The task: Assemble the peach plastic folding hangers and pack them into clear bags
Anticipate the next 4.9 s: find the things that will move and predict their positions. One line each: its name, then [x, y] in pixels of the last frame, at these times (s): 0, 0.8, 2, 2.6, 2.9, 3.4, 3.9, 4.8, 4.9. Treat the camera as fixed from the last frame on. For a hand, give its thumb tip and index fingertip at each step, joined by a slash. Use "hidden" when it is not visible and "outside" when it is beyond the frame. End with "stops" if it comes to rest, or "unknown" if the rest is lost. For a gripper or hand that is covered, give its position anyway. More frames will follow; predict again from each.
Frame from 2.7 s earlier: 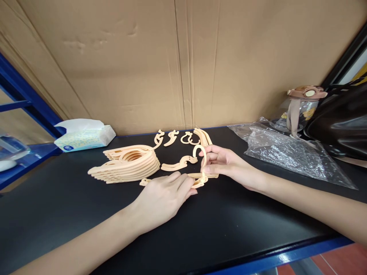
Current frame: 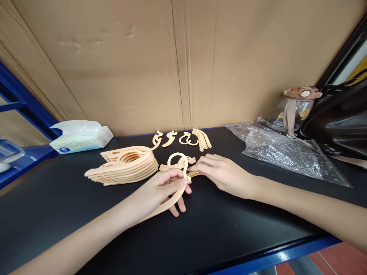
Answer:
peach hanger body with hook: [182, 183] [176, 181] [180, 183] [182, 185] [181, 186] [183, 185] [185, 185] [189, 180] [189, 180]
peach curved hanger arm: [196, 173] [192, 191] [198, 179] [197, 186] [197, 187] [197, 188] [198, 190] [203, 170] [204, 169]
left hand: [191, 178]/[190, 189] [184, 168]/[191, 169] [189, 174]/[197, 178] [191, 183]/[197, 181] [190, 184]/[196, 181] [193, 181]/[197, 183] [193, 185]/[197, 189] [194, 189]/[179, 201] [193, 189]/[178, 200]
right hand: [204, 171]/[190, 173] [198, 195]/[199, 190] [199, 184]/[207, 181] [197, 191]/[209, 187] [197, 192]/[208, 190] [192, 193]/[215, 192] [192, 195]/[220, 194] [198, 180]/[203, 171] [200, 176]/[201, 171]

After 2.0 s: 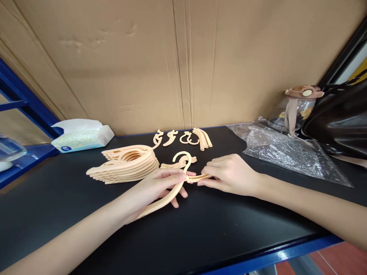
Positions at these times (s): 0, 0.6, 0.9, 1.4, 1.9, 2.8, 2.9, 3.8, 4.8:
peach hanger body with hook: [181, 181] [183, 183] [182, 184] [184, 183] [186, 183] [190, 179] [190, 179] [203, 181] [211, 176]
peach curved hanger arm: [198, 178] [198, 184] [198, 186] [198, 186] [199, 188] [203, 169] [205, 167] [207, 156] [199, 166]
left hand: [190, 173]/[198, 176] [192, 181]/[198, 180] [191, 182]/[197, 179] [194, 179]/[198, 181] [195, 183]/[198, 187] [195, 187]/[180, 199] [194, 187]/[179, 198] [196, 201]/[195, 201] [187, 184]/[193, 185]
right hand: [200, 183]/[208, 179] [198, 189]/[209, 185] [198, 191]/[209, 188] [193, 191]/[215, 190] [193, 193]/[221, 192] [199, 178]/[203, 170] [201, 174]/[202, 169] [204, 165]/[207, 166] [217, 161]/[214, 168]

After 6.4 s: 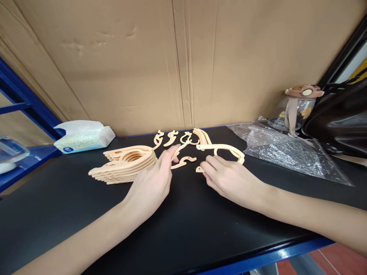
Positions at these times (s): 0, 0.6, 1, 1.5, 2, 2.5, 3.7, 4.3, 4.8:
peach hanger body with hook: [224, 156] [217, 155] [216, 156] [214, 156] [214, 157] [213, 158] [209, 182] [217, 187] [218, 189]
peach curved hanger arm: [218, 147] [209, 145] [208, 146] [205, 146] [206, 148] [204, 150] [199, 170] [200, 163] [200, 163]
peach notched hanger end piece: [178, 150] [185, 174] [185, 177] [186, 185] [186, 186] [188, 188] [185, 192] [189, 200] [187, 204]
left hand: [166, 167]/[177, 151] [188, 178]/[180, 182] [187, 179]/[183, 188] [194, 188]/[182, 195] [193, 189]/[178, 194] [192, 189]/[179, 195] [191, 190]/[185, 196] [200, 207]/[196, 201] [184, 177]/[187, 175]
right hand: [207, 171]/[208, 175] [203, 177]/[204, 179] [202, 179]/[203, 181] [201, 183]/[204, 186] [199, 187]/[200, 186] [200, 189]/[199, 188] [202, 171]/[199, 166] [205, 163]/[206, 167] [209, 165]/[207, 167]

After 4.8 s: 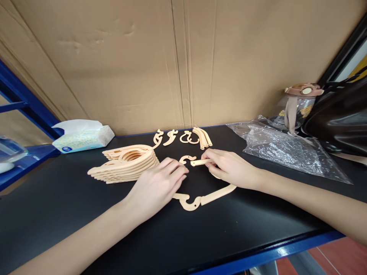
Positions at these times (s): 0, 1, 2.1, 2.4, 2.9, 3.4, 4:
peach curved hanger arm: [200, 162] [202, 163] [203, 166] [204, 165] [210, 158] [208, 150] [207, 147]
peach notched hanger end piece: [187, 203] [187, 203] [183, 209] [186, 209] [196, 201] [192, 174] [201, 183]
peach notched hanger end piece: [183, 160] [187, 167] [186, 174] [186, 182] [189, 196] [185, 199] [187, 217]
left hand: [184, 176]/[187, 174] [176, 172]/[184, 170] [187, 179]/[183, 178] [188, 187]/[178, 192] [179, 202]/[185, 201] [194, 194]/[196, 182] [198, 217]/[203, 187]
right hand: [209, 164]/[207, 166] [199, 169]/[207, 167] [203, 172]/[207, 170] [202, 169]/[206, 169] [205, 161]/[212, 161] [212, 154]/[206, 151] [213, 156]/[204, 145]

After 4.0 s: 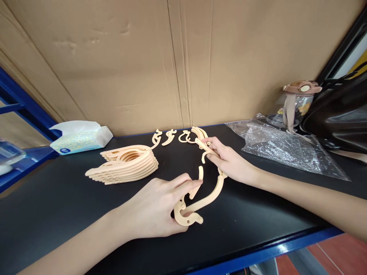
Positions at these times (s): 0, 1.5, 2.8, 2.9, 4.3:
peach hanger body with hook: [216, 186] [212, 183] [188, 185] [187, 182] [187, 178]
peach curved hanger arm: [204, 147] [201, 156] hidden hidden hidden
peach notched hanger end piece: [198, 183] [183, 184] [190, 166] [190, 165] [191, 160]
peach notched hanger end piece: [183, 218] [185, 211] [176, 184] [174, 182] [180, 189]
left hand: [195, 216]/[200, 187] [184, 193]/[194, 192] [179, 178]/[191, 171] [177, 176]/[188, 169] [178, 183]/[189, 177]
right hand: [210, 155]/[201, 144] [206, 162]/[194, 151] [199, 175]/[189, 172] [199, 176]/[192, 174] [197, 192]/[192, 185]

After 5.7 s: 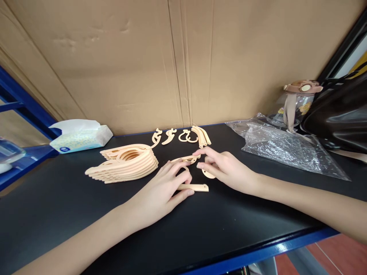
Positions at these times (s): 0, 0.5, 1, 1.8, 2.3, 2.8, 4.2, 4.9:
peach hanger body with hook: [187, 180] [185, 171] [184, 169] [184, 175] [187, 170] [188, 168] stops
peach notched hanger end piece: [208, 173] [204, 168] [199, 168] [201, 180] [204, 171] [207, 166] [205, 165] [203, 165]
left hand: [191, 189]/[188, 192] [186, 177]/[182, 182] [185, 174]/[181, 178] [191, 184]/[188, 188] [186, 179]/[192, 178] stops
right hand: [200, 163]/[194, 158] [195, 175]/[192, 165] [196, 171]/[202, 176] [202, 182]/[208, 184] [200, 173]/[207, 176] [199, 170]/[206, 175] stops

